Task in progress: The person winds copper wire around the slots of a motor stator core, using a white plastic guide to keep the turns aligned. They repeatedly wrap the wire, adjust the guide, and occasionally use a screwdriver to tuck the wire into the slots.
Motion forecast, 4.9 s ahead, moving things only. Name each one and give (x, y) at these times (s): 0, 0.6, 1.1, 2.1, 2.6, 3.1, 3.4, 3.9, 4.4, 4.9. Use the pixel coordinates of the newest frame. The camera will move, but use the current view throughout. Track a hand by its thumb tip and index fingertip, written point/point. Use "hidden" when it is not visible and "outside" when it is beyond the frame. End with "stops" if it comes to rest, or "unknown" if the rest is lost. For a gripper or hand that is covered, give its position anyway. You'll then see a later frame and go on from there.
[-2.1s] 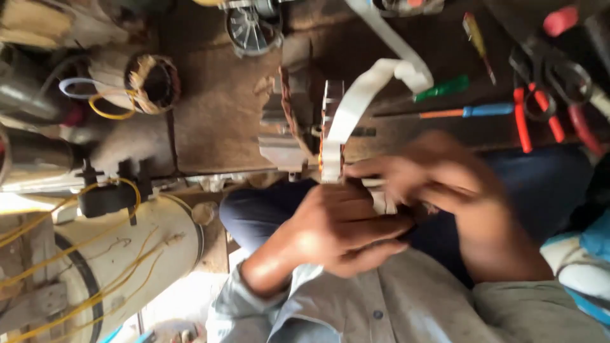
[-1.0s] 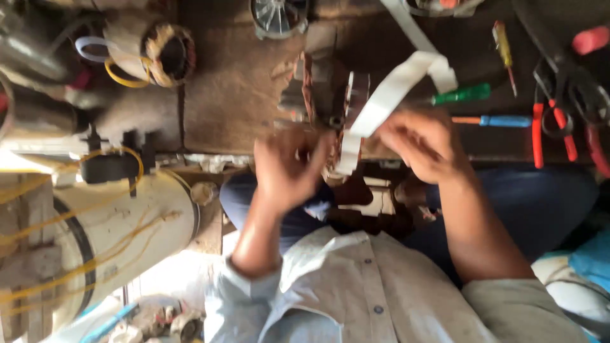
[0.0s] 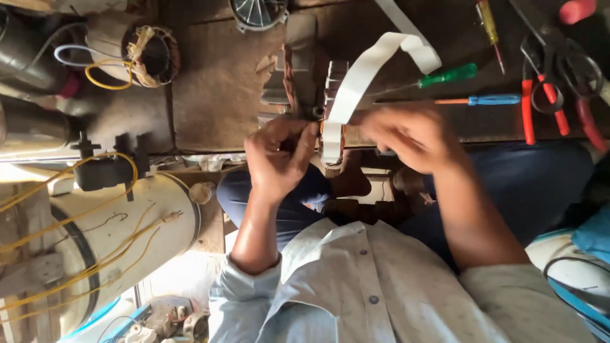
thin copper winding wire: (355, 126) (404, 173) (404, 185) (399, 211) (420, 227) (417, 226) (385, 147) (396, 136) (400, 136) (380, 146)
left hand: (308, 126)/(304, 134) (325, 151)/(321, 145) (335, 169)/(340, 148) (369, 222)/(370, 211) (394, 240)/(393, 230) (382, 231)/(381, 221) (315, 123)/(314, 125) (329, 127)/(329, 120) (329, 131)/(326, 123) (308, 127)/(306, 124)
right hand: (383, 137)/(378, 137) (445, 194)/(434, 199) (457, 203)/(438, 207) (439, 197)/(424, 197) (440, 191)/(425, 190) (436, 185)/(424, 185) (453, 158)/(438, 173) (472, 142)/(461, 141) (475, 136)/(470, 140) (433, 147)/(421, 145)

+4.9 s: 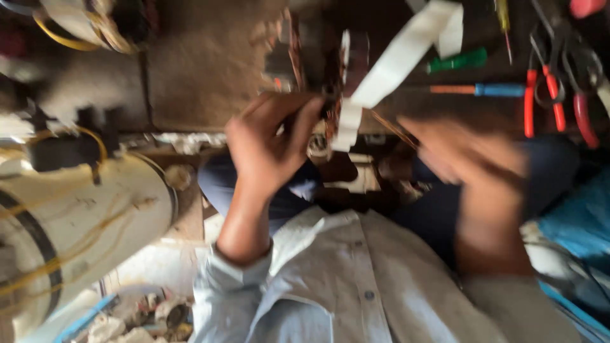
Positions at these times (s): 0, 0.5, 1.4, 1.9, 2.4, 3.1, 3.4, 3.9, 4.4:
long screwdriver with blue handle and orange sleeve: (458, 90) (458, 90) (446, 91) (438, 142) (426, 135) (431, 139) (420, 128) hidden hidden
thin copper winding wire: (393, 129) (395, 129) (356, 126) stops
left hand: (310, 104)/(307, 101) (314, 110)/(311, 105) (289, 159)/(277, 98) (308, 162)/(280, 111) (314, 166)/(290, 116) (340, 164)/(304, 103) (373, 161)/(329, 95) (384, 171)/(355, 103) (378, 183)/(345, 103)
right hand: (441, 133)/(427, 130) (439, 144)/(424, 142) (454, 100)/(454, 95) (436, 149)/(444, 138) (419, 144)/(429, 129) (427, 140)/(432, 129) (434, 135)/(432, 122) (475, 141)/(484, 132) (510, 141)/(516, 131)

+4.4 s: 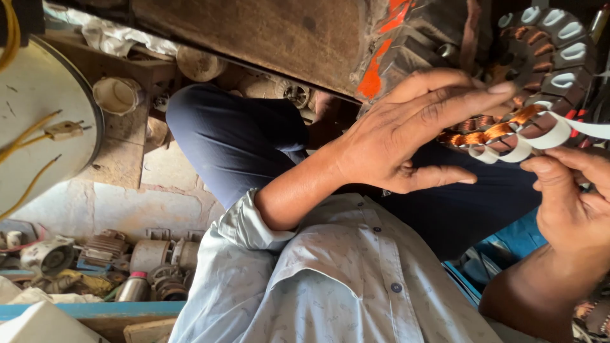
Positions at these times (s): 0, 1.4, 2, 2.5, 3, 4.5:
long screwdriver with blue handle and orange sleeve: hidden (499, 114) (494, 114) hidden hidden (520, 124)
thin copper winding wire: (515, 122) (515, 122) (515, 122) (515, 122) (515, 122) (557, 245)
left hand: (472, 188)/(498, 92) (455, 128)/(462, 78) (443, 108)/(434, 76) (453, 157)/(438, 108) (448, 173)/(434, 126) (492, 243)/(527, 223)
right hand: (542, 162)/(550, 155) (517, 125)/(512, 121) (510, 128)/(508, 122) (561, 125)/(554, 113) outside (510, 204)/(500, 210)

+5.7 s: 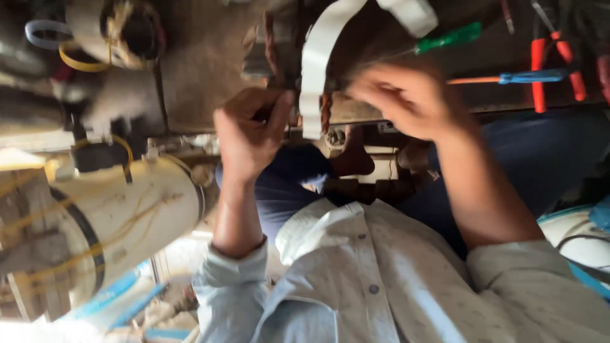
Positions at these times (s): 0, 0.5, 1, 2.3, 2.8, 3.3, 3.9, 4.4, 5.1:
thin copper winding wire: (338, 93) (352, 104) (376, 126) (338, 106) (355, 118) (369, 133) (345, 151) (356, 189) (340, 101)
left hand: (289, 101)/(286, 107) (281, 98)/(277, 99) (270, 101)/(269, 108) (281, 107)/(281, 109) (278, 97)/(275, 101) (285, 99)/(289, 107) (346, 165)/(352, 151) (355, 191)/(366, 181) (296, 94)/(292, 96)
right hand: (376, 102)/(364, 96) (400, 107)/(376, 96) (396, 126)/(385, 123) (372, 112)/(359, 112) (384, 124)/(371, 127) (415, 145)/(401, 148) (413, 152)/(393, 146) (407, 135)/(391, 141) (391, 112)/(378, 96)

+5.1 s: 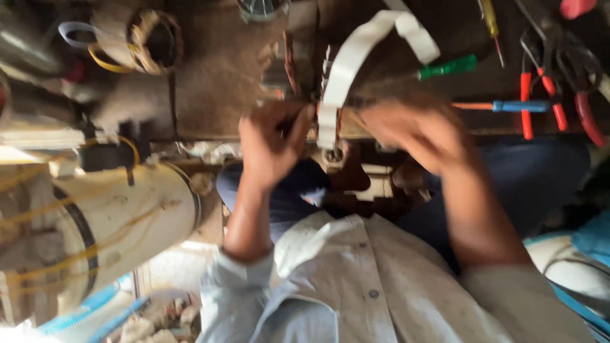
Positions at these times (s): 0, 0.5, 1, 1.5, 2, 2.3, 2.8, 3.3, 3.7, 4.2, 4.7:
thin copper winding wire: (355, 116) (374, 131) (386, 142) (394, 127) (407, 118) (380, 133) (371, 110) (354, 104) (346, 139) (339, 123) (343, 118)
left hand: (310, 108)/(306, 111) (298, 107)/(296, 109) (299, 117)/(297, 117) (326, 124)/(320, 114) (334, 119)/(339, 105) (333, 116)/(334, 107) (323, 108)/(323, 117) (312, 108)/(311, 125) (351, 127)/(349, 127) (304, 120)/(302, 144) (306, 114)/(306, 123)
right hand: (395, 130)/(383, 115) (413, 134)/(393, 124) (411, 157)/(388, 159) (426, 147)/(420, 146) (453, 141)/(451, 144) (436, 98)/(432, 97) (401, 103)/(396, 105) (383, 110)/(376, 103) (359, 131)/(343, 131) (365, 121)/(355, 120) (356, 103)/(347, 103)

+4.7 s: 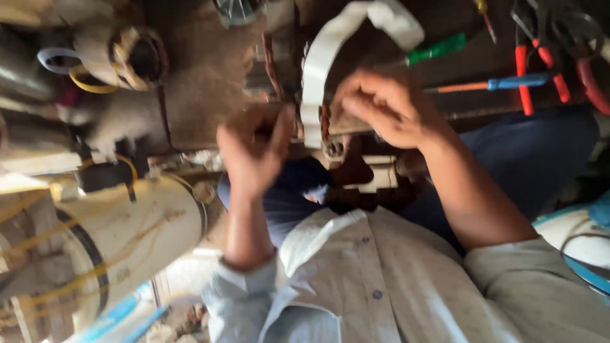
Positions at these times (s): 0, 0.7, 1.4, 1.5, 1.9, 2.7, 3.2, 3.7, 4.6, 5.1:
thin copper winding wire: (329, 114) (390, 170) (329, 120) (330, 116) (328, 116) (385, 197) (376, 187) (365, 184) (383, 195) (380, 192)
left hand: (291, 114)/(293, 122) (314, 140)/(306, 142) (288, 132)/(264, 140) (289, 113)/(287, 113) (295, 127)/(291, 135) (355, 192)/(353, 184) (351, 207)/(350, 193) (317, 169)/(307, 164) (360, 193)/(356, 188) (348, 194)/(342, 191)
right hand: (340, 98)/(331, 98) (395, 147)/(364, 136) (353, 115)/(344, 116) (362, 116)/(352, 113) (351, 114)/(344, 117) (406, 165)/(397, 166) (383, 152)/(342, 136) (375, 164)/(360, 163) (419, 193)/(407, 193) (403, 177)/(387, 180)

